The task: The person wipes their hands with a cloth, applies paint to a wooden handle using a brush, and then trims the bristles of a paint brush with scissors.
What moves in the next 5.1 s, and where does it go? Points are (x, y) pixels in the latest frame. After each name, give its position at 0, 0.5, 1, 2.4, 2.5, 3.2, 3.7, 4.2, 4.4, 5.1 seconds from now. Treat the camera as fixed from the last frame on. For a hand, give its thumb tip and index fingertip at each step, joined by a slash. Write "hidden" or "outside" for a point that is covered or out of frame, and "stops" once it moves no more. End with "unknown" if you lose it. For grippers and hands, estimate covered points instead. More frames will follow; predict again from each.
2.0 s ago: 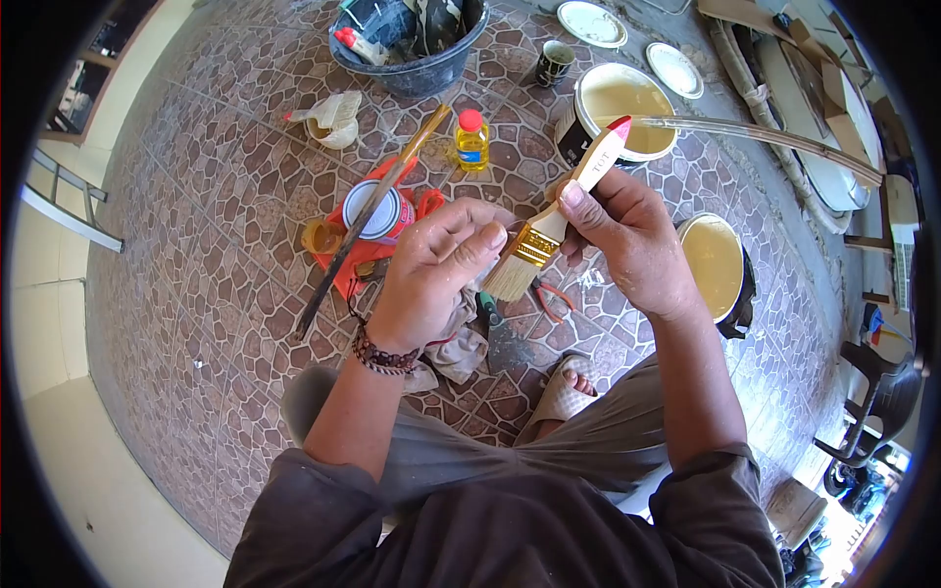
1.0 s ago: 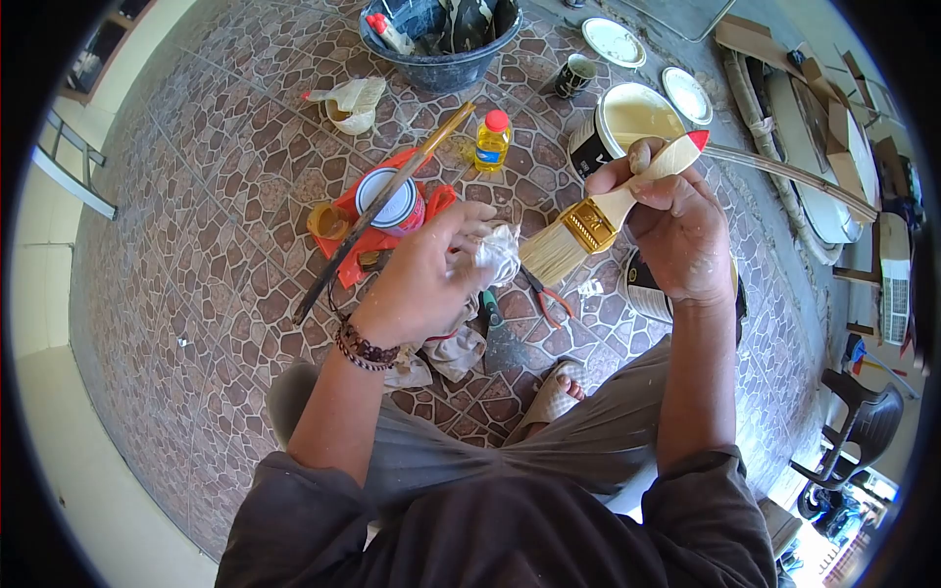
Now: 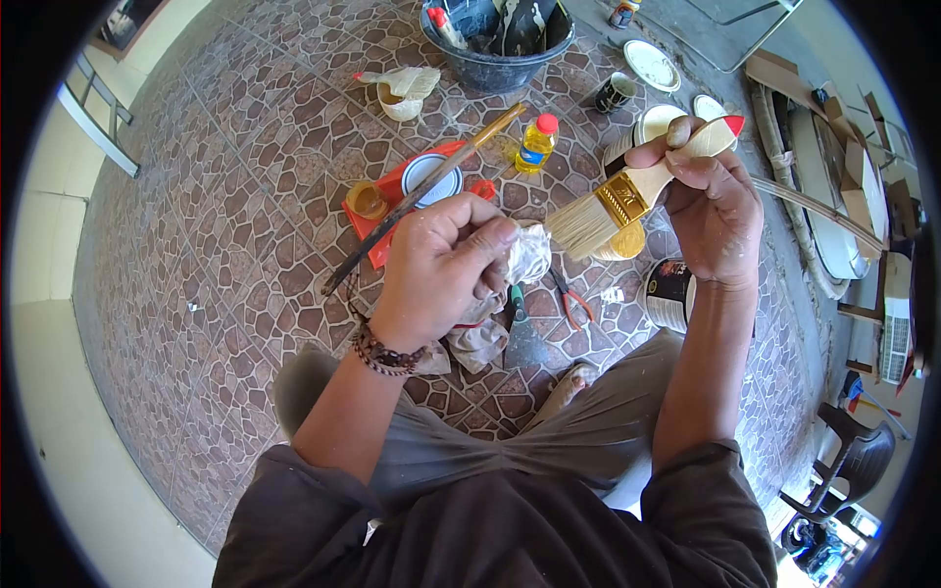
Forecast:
wooden paint brush with red tip: (647, 182) (672, 139) (482, 282) (576, 196) (606, 166) (544, 186) (521, 162) (489, 163) (490, 154) (486, 152)
left hand: (509, 222)/(510, 244) (534, 255)/(537, 267) (380, 167)/(475, 167) (395, 136)/(485, 147) (414, 137)/(500, 154) (381, 145)/(478, 142) (445, 188)/(456, 178) (415, 211)/(425, 206) (390, 203)/(407, 212) (409, 203)/(429, 213)
right hand: (671, 164)/(655, 138) (693, 127)/(686, 107) (532, 235)/(530, 223) (592, 189)/(597, 178) (604, 167)/(607, 158) (568, 186)/(575, 174) (535, 146)/(517, 140) (479, 142)/(472, 136) (482, 129)/(475, 125) (478, 125)/(472, 130)

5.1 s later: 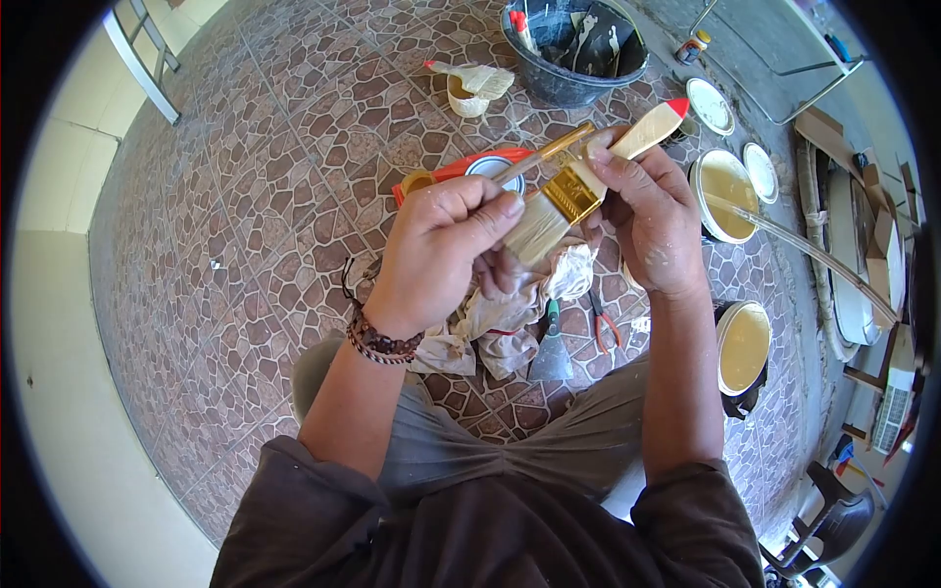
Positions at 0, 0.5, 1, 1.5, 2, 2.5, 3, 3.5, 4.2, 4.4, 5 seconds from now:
wooden paint brush with red tip: (598, 176) (607, 175) (605, 196) (611, 194) (606, 194) (521, 125) (463, 149) (482, 148) (548, 261) (556, 256) (571, 246)
left hand: (515, 209)/(527, 222) (549, 242)/(549, 263) (552, 202)/(585, 225) (535, 198)/(583, 214) (557, 225)/(565, 223) (492, 172)/(510, 168) (469, 169)/(487, 157) (486, 172)/(498, 157) (532, 230)/(555, 211) (530, 229)/(560, 214) (531, 215)/(549, 186)
right hand: (599, 150)/(584, 151) (615, 147)/(602, 146) (618, 170)/(601, 165) (631, 175)/(618, 169) (605, 169)/(590, 179) (543, 204)/(534, 205) (581, 218)/(574, 207) (567, 206)/(557, 191) (613, 162)/(586, 180) (629, 155)/(605, 170) (607, 165)/(589, 189)

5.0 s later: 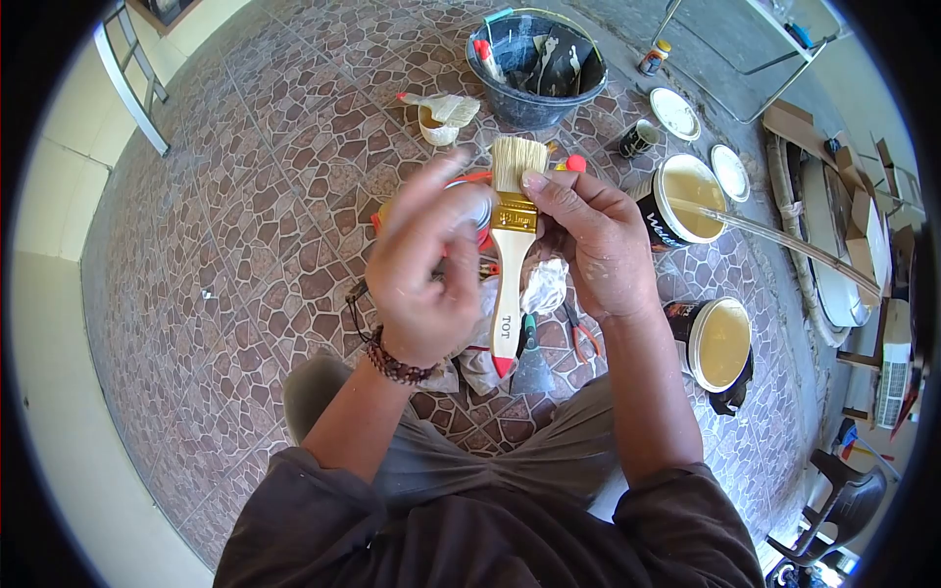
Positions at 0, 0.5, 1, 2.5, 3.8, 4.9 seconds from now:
wooden paint brush with red tip: (512, 250) (493, 250) (509, 254) (573, 530) hidden (876, 429)
left hand: (474, 226)/(486, 199) (500, 230)/(512, 216) (526, 247)/(525, 246) (585, 486)/(583, 494) (872, 484)/(864, 493) (873, 416)/(869, 420)
right hand: (536, 175)/(525, 199) (591, 146)/(576, 166) (555, 167)/(532, 182) (620, 470)/(618, 464) (820, 544)/(812, 547) (872, 309)/(868, 314)

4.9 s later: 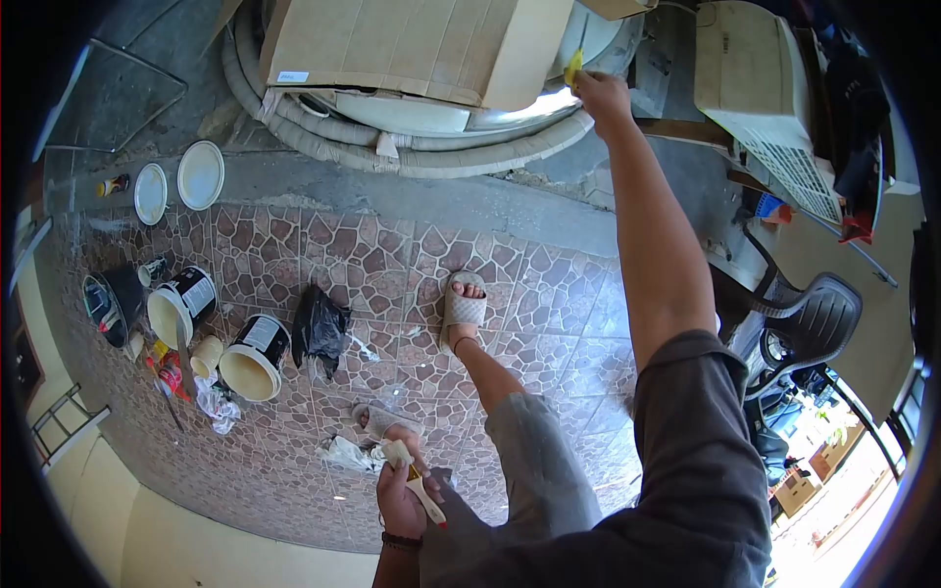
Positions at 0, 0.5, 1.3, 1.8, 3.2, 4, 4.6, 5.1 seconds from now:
wooden paint brush with red tip: (415, 484) outside outside outside outside outside stops
yellow-handled scissors: (573, 63) outside outside outside stops
left hand: (400, 461)/(410, 456) outside outside outside unknown
right hand: (570, 74)/(577, 82) outside outside outside outside outside outside outside

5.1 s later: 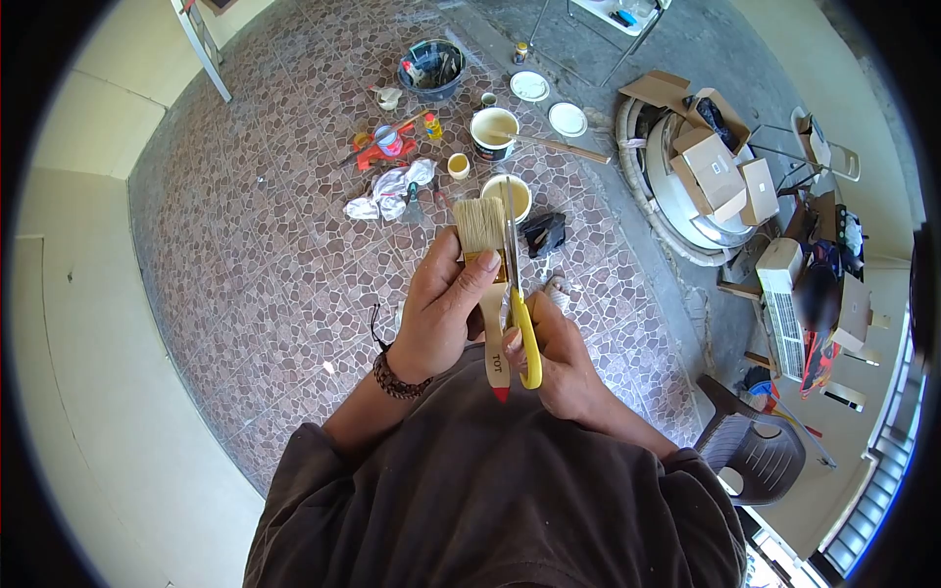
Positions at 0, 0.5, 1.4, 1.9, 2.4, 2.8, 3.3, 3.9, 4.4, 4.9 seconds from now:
wooden paint brush with red tip: (490, 295) (489, 305) (492, 325) (491, 328) (486, 329) (480, 328) (478, 324) stops
yellow-handled scissors: (516, 288) (514, 289) (531, 298) (524, 298) (528, 299) (525, 294) (530, 297) (510, 296) (549, 268) (529, 276)
left hand: (489, 247)/(499, 234) (489, 256)/(497, 251) (494, 278)/(500, 275) (495, 278)/(501, 271) (486, 278)/(498, 264) (484, 272)/(493, 262) (479, 270)/(490, 261) stops
right hand: (497, 337)/(511, 328) (498, 340)/(513, 336) (510, 345)/(532, 342) (509, 343)/(530, 343) (517, 341)/(520, 346) (521, 340)/(516, 344) (516, 348)/(524, 346) (499, 347)/(513, 353) (522, 313)/(520, 314) (507, 326)/(511, 331)

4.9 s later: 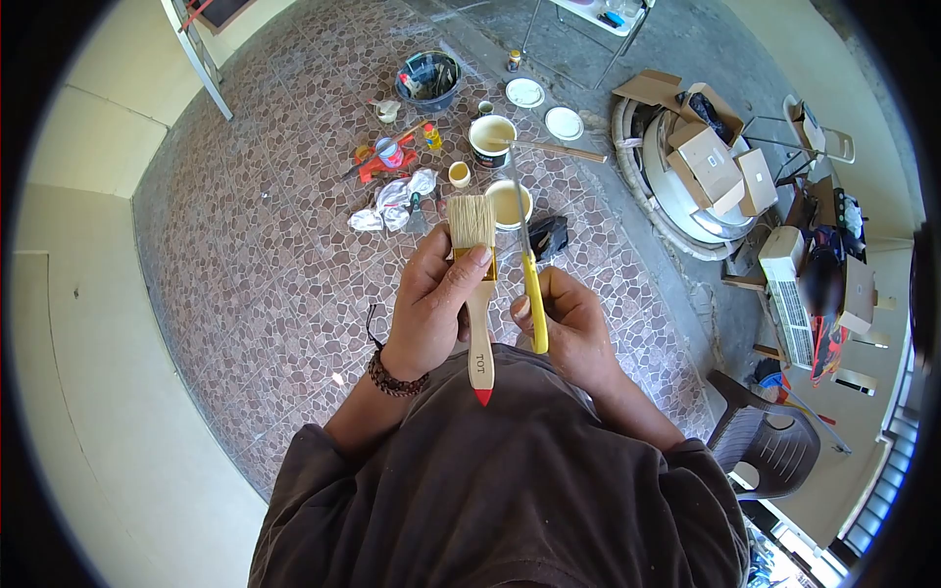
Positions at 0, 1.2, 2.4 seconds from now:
wooden paint brush with red tip: (476, 295) (482, 276) (485, 279)
yellow-handled scissors: (528, 256) (526, 285) (509, 274)

